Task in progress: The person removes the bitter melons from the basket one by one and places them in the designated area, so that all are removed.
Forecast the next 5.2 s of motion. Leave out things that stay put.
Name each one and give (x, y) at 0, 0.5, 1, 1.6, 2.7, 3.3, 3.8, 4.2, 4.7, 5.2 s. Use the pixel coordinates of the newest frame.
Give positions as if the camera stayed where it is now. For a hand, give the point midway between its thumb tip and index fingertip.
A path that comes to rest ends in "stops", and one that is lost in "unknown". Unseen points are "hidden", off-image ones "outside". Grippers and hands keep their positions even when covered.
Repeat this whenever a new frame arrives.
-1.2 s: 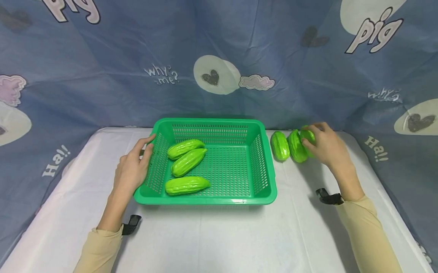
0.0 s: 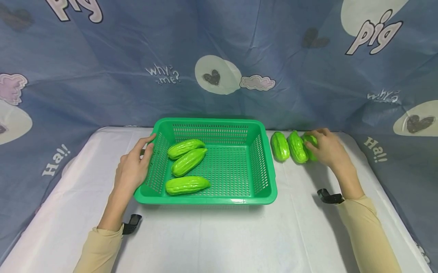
right hand: (301, 138) (296, 141) (295, 137) (267, 142) (207, 171) (195, 181) (193, 182) (197, 178) stops

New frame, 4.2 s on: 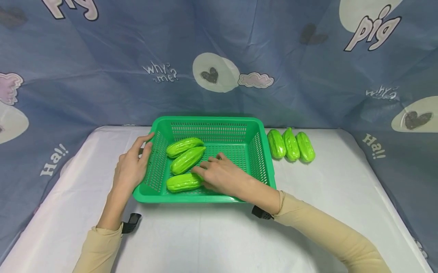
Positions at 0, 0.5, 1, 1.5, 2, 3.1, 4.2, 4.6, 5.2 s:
green bitter melon: (187, 181) (189, 181) (192, 180) (199, 181) (206, 173) (210, 165) (240, 150) (255, 139) (291, 129)
right hand: (196, 177) (192, 177) (194, 176) (193, 178) (196, 179) (203, 173) (229, 153) (245, 141) (281, 129)

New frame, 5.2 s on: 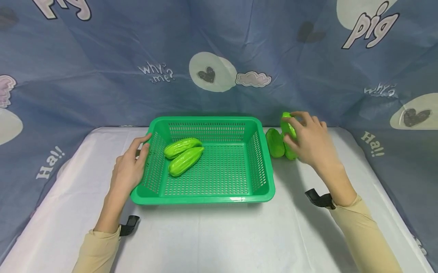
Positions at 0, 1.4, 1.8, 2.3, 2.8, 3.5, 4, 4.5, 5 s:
green bitter melon: (289, 128) (319, 143) (317, 145) stops
right hand: (280, 128) (310, 135) (310, 136) (307, 136) (293, 134) (243, 141) (212, 155) (191, 163) (189, 166)

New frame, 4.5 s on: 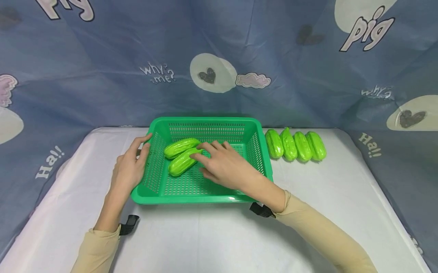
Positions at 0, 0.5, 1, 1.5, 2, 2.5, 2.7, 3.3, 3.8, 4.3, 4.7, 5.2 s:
green bitter melon: (185, 162) (185, 162) (185, 162) (185, 162) (185, 162) (183, 163) (183, 163) (189, 164) (198, 166) (209, 163) (207, 162) (204, 155)
right hand: (192, 163) (189, 166) (188, 170) (183, 153) (176, 159) (175, 165) (176, 165) (182, 165) (184, 165) (190, 160) stops

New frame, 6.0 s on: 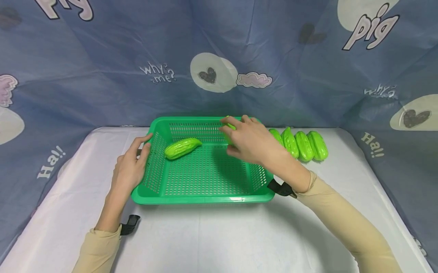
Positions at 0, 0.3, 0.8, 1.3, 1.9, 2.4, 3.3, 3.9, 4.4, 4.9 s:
green bitter melon: (231, 133) (246, 129) (265, 132) (280, 150) (281, 169) (281, 180) (279, 180) (278, 184) stops
right hand: (219, 139) (234, 134) (252, 133) (268, 139) (269, 161) (266, 171) (267, 169) (269, 162) (259, 145) (219, 136)

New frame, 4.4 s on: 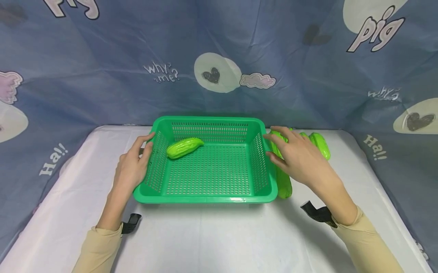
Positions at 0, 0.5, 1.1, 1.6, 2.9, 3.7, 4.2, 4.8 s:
green bitter melon: (184, 147) (184, 147) (184, 147) (181, 149) (192, 158) (203, 159) (202, 158) (202, 154)
right hand: (261, 145) (222, 136) (184, 143) (173, 152) (175, 158) (183, 160) (186, 160) (194, 157)

